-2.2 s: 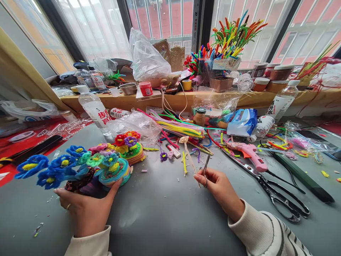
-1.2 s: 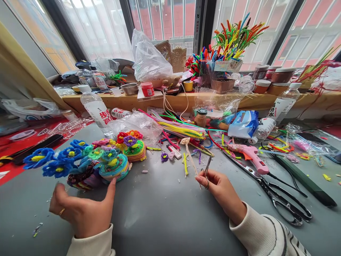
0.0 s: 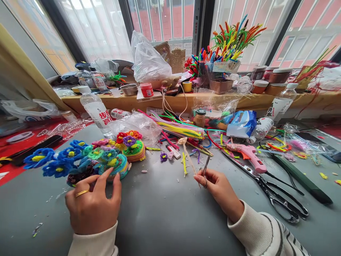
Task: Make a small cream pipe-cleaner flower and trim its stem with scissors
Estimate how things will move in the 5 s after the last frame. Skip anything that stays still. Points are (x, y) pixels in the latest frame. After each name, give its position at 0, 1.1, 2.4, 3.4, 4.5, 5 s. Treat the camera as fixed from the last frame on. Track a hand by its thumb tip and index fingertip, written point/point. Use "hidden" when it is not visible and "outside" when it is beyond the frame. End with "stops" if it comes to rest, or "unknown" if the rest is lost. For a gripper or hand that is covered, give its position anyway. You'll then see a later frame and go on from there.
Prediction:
cream pipe-cleaner flower: (188, 156) (188, 147) (183, 145) (188, 149) (188, 151) (191, 153)
small metal scissors: (205, 171) (196, 181) (196, 181) stops
left hand: (119, 177)/(112, 167) (190, 141)/(192, 145) (185, 140)/(186, 143) (189, 143)/(191, 147) (188, 143)/(190, 147) (194, 147)/(195, 152)
right hand: (195, 175)/(198, 182) (198, 187)/(191, 203) (190, 184)/(202, 201) (195, 186)/(196, 205) (205, 182)/(190, 201) (201, 188)/(195, 209)

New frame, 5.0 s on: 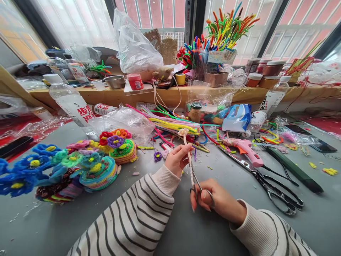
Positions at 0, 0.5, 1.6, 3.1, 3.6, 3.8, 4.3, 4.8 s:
left hand: (191, 145)/(192, 150) (186, 142)/(187, 147) (183, 141)/(185, 146) (184, 141)/(186, 146) (193, 146)/(194, 153) (195, 147)/(195, 153) (191, 144)/(191, 149) (188, 142)/(188, 147)
right hand: (201, 193)/(194, 214) (196, 186)/(201, 208) (198, 186)/(199, 208) (192, 184)/(202, 202) (204, 188)/(194, 208) (201, 186)/(195, 207) (195, 183)/(202, 205) (192, 182)/(204, 200)

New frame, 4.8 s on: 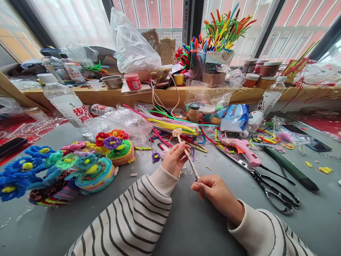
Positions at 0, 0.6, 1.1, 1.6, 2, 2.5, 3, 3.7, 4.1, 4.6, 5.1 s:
cream pipe-cleaner flower: (185, 150) (191, 151) (191, 149) (182, 143) (182, 143) (180, 143) (180, 144) (177, 143) (175, 142) (181, 144) (184, 145)
small metal scissors: (197, 180) (211, 164) (208, 165) (197, 176) (193, 184) (191, 184) (191, 183) (192, 182) (194, 179) (193, 181) (194, 182)
left hand: (186, 142)/(187, 147) (192, 148)/(195, 154) (199, 154)/(199, 151) (187, 145)/(189, 142) (186, 143)/(188, 141) (184, 143)/(187, 140) (184, 142)/(186, 141) (183, 142)/(184, 140) (182, 142)/(182, 139) (186, 144)/(188, 142) (190, 146)/(192, 145)
right hand: (191, 182)/(203, 200) (200, 167)/(196, 173) (195, 171)/(197, 178) (204, 185)/(185, 196) (195, 197)/(192, 212) (193, 199)/(193, 214) (191, 197)/(194, 215) (189, 192)/(199, 207) (190, 184)/(200, 203) (197, 193)/(194, 211) (199, 194)/(195, 213)

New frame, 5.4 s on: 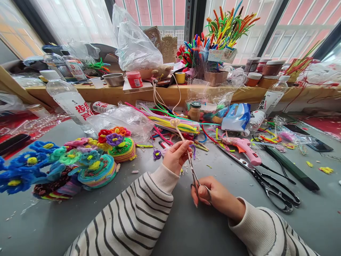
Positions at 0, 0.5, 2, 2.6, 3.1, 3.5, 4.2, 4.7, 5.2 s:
left hand: (190, 142)/(191, 142) (187, 141)/(188, 140) (190, 143)/(196, 146) (189, 143)/(194, 144) (188, 142)/(192, 142) (187, 141)/(193, 143) (193, 145)/(198, 151) (191, 144)/(196, 147) (192, 144)/(195, 142)
right hand: (199, 188)/(197, 207) (194, 184)/(200, 204) (196, 188)/(194, 204) (193, 186)/(200, 203) (193, 183)/(201, 202) (193, 182)/(203, 200) (202, 188)/(195, 207) (195, 185)/(200, 204) (193, 183)/(202, 202)

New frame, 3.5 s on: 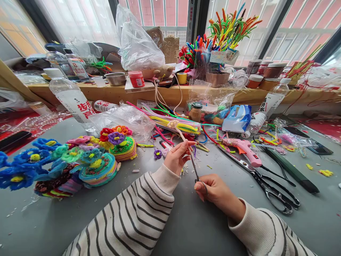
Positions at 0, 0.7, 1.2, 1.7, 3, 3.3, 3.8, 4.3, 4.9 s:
cream pipe-cleaner flower: (184, 140) (190, 143) (188, 142) (187, 141) (188, 140) (186, 140) (185, 140) (191, 142) (189, 140)
left hand: (188, 141)/(194, 143) (194, 145)/(199, 151) (192, 144)/(197, 148) (193, 144)/(196, 142) (193, 146)/(196, 139) (191, 144)/(193, 137) (189, 143)/(192, 136) (195, 148)/(200, 141) (194, 146)/(197, 139)
right hand: (194, 182)/(203, 200) (203, 188)/(196, 207) (196, 185)/(200, 204) (193, 183)/(203, 202) (209, 191)/(202, 211) (200, 188)/(205, 208) (204, 189)/(199, 209) (201, 192)/(200, 207) (203, 183)/(200, 205)

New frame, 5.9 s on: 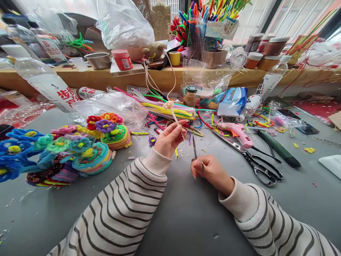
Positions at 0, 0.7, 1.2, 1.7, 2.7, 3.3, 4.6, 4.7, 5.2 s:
cream pipe-cleaner flower: (176, 122) (184, 132) (181, 134) (178, 132) (176, 133) (182, 133) (175, 139) (179, 143) (188, 144)
small metal scissors: (195, 152) (201, 148) (200, 148) (201, 148) (200, 149) (200, 150) (198, 153) (198, 154) (201, 150)
left hand: (183, 128)/(186, 122) (194, 145)/(193, 141) (191, 144)/(191, 139) (191, 144)/(191, 141) (188, 140)/(188, 140) (194, 145)/(194, 147) (173, 127)/(174, 129) (177, 129)/(178, 132) (194, 146)/(194, 152)
right hand: (193, 161)/(195, 179) (187, 154)/(185, 162) (187, 155)/(184, 162) (188, 154)/(185, 161) (187, 155)/(183, 163) (188, 156)/(188, 163) (184, 161)/(182, 169) (184, 160)/(183, 168) (187, 155)/(185, 164)

